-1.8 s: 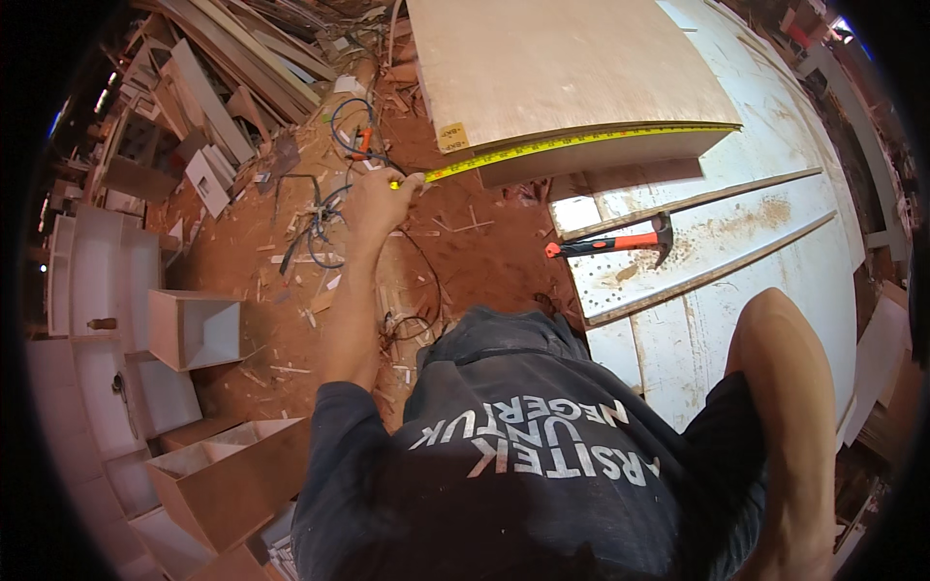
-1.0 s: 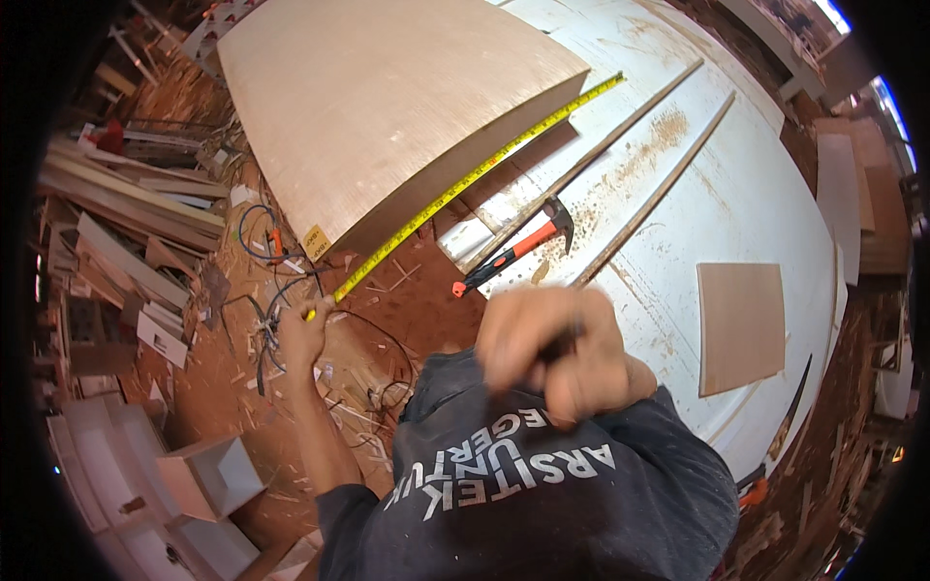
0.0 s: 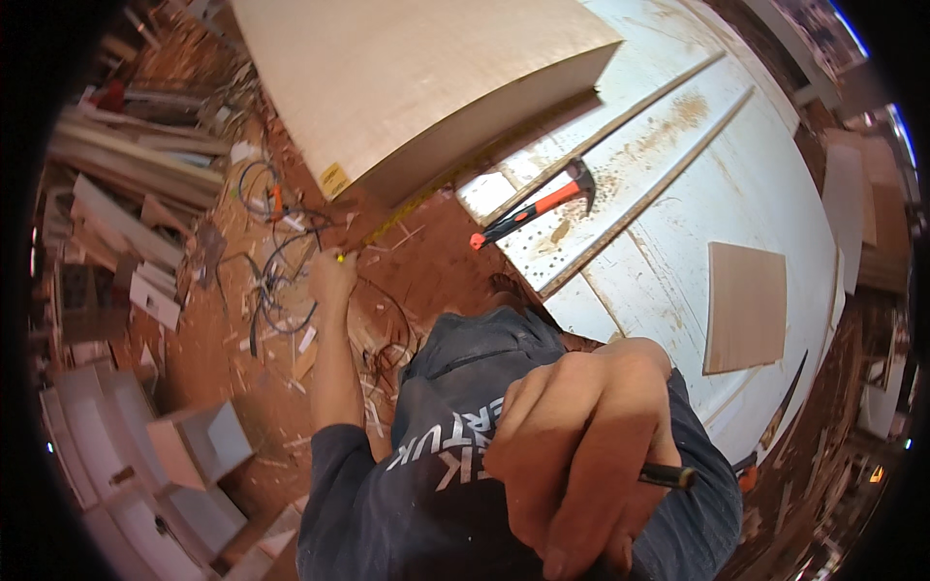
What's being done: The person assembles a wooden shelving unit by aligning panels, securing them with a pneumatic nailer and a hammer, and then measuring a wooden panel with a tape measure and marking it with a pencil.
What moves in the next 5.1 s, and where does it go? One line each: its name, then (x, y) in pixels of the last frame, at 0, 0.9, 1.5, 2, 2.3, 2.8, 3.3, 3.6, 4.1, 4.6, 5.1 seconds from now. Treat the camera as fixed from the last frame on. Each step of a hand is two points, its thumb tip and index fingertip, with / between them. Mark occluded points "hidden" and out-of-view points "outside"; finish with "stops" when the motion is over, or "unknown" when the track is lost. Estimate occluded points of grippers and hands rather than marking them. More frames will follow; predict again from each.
yellow tape measure: (413, 203) (395, 212) (391, 215) (403, 204) (401, 206) (403, 206) (411, 198) (406, 198) (409, 204) (401, 201) (422, 186)
dark pencil: (661, 475) (603, 489) (598, 462) (629, 277) (628, 225) (678, 263) stops
right hand: (627, 566)/(559, 566) (612, 563)/(523, 580) (618, 580)/outside (711, 280)/(592, 245) (613, 216)/(608, 216) (676, 258)/(684, 262) stops

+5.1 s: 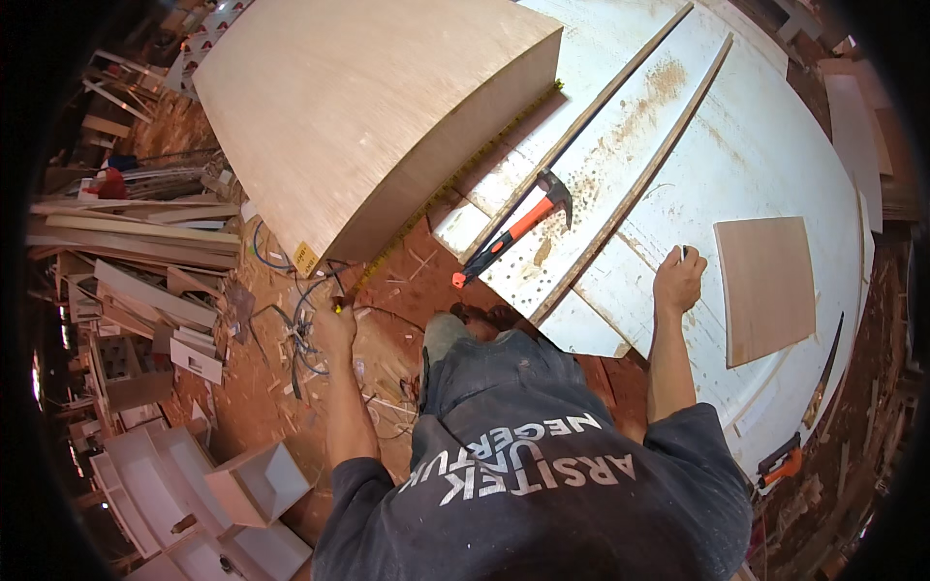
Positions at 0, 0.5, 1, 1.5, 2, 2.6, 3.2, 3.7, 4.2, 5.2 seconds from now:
yellow tape measure: (407, 228) (389, 255) (394, 254) (398, 245) (398, 244) (401, 244) stops
left hand: (347, 301)/(341, 300) (348, 310)/(341, 307) (350, 309)/(345, 304) (360, 293)/(352, 296) (362, 282)/(354, 292) (367, 280)/(358, 289) (367, 280)/(359, 291) (368, 279)/(355, 289) (370, 278)/(352, 290) (372, 280)/(353, 298)

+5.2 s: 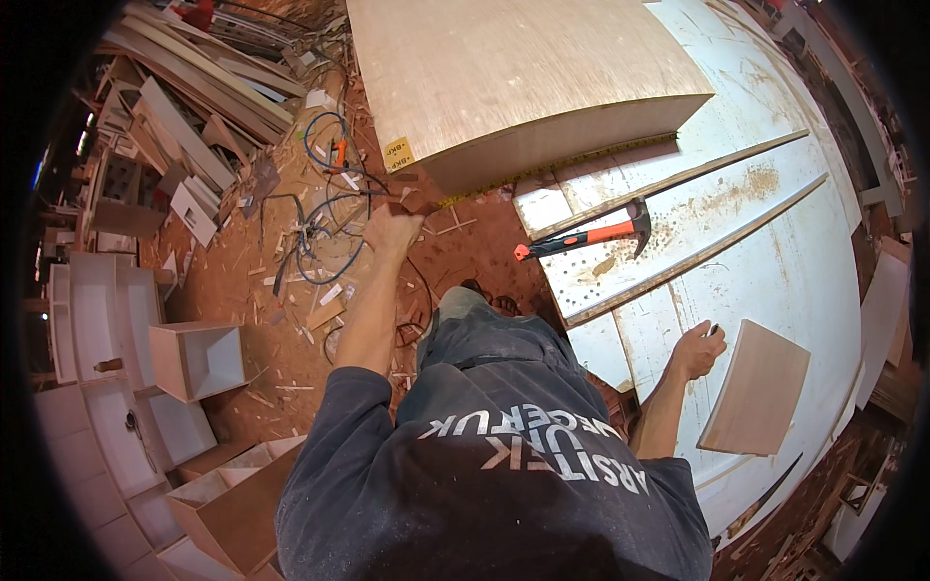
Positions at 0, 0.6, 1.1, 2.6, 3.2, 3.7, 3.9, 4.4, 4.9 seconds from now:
yellow tape measure: (480, 192) (479, 187) (480, 187) (480, 186) (470, 191) (538, 182) (545, 163) (537, 135) (537, 126)
left hand: (432, 207)/(401, 216) (428, 196)/(403, 205) (430, 199)/(403, 211) (431, 203)/(401, 209) (419, 210)/(392, 216) (425, 211)/(395, 217) (407, 204)/(384, 218) (385, 195)/(362, 206) (388, 181)/(362, 197)

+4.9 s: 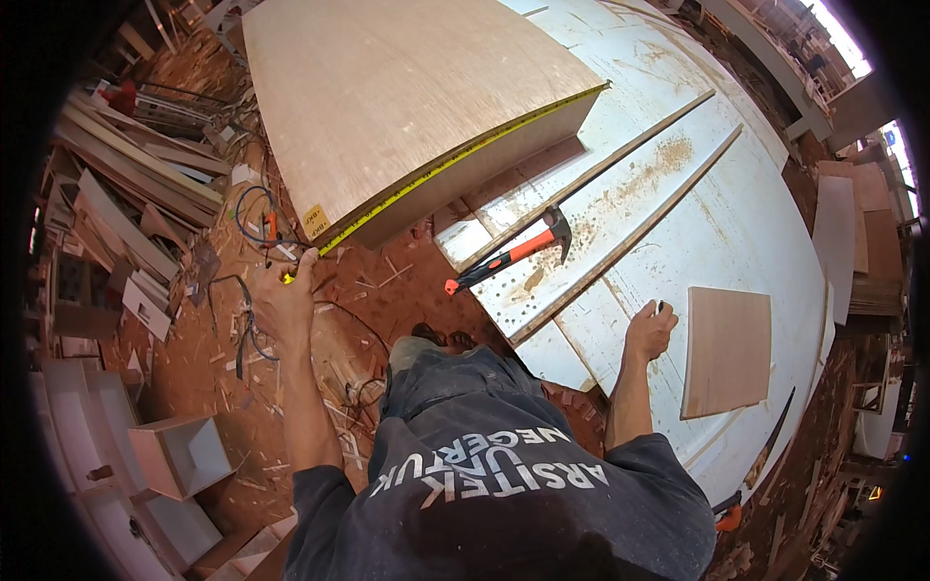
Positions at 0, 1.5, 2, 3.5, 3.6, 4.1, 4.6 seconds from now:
yellow tape measure: (439, 168) (402, 193) (381, 211) (429, 169) (429, 170) (426, 171) (418, 178)
dark pencil: (658, 308) (447, 185) (408, 191) (398, 214) (398, 215) (393, 209) (372, 222)
right hand: (655, 303)/(663, 307) (438, 177)/(426, 180) (387, 198)/(381, 189) (378, 224)/(370, 216) (376, 224)/(368, 215) (371, 222)/(363, 213) (356, 231)/(347, 224)

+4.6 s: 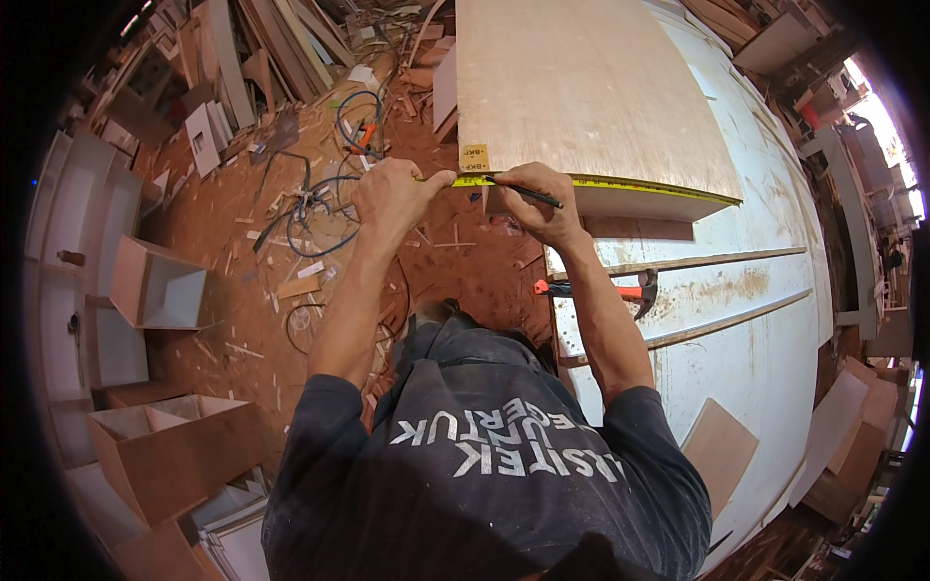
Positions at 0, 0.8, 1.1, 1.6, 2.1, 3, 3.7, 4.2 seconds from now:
yellow tape measure: (578, 182) (575, 187) (575, 187) (574, 188) (575, 188) (574, 190) (631, 213) (653, 239)
dark pencil: (525, 192) (521, 194) (520, 195) (517, 198) (520, 198) (520, 200) (666, 294) (567, 323)
left hand: (452, 181)/(413, 193) (453, 188)/(412, 203) (454, 190)/(413, 205) (454, 190)/(412, 205) (454, 191)/(413, 204) (453, 192)/(414, 207) (485, 229)/(455, 248) (580, 282)/(568, 305)
right hand: (507, 190)/(501, 178) (504, 192)/(497, 179) (504, 193)/(498, 181) (502, 196)/(496, 183) (504, 195)/(497, 181) (503, 194)/(497, 181) (671, 274)/(665, 264) (543, 319)/(561, 300)

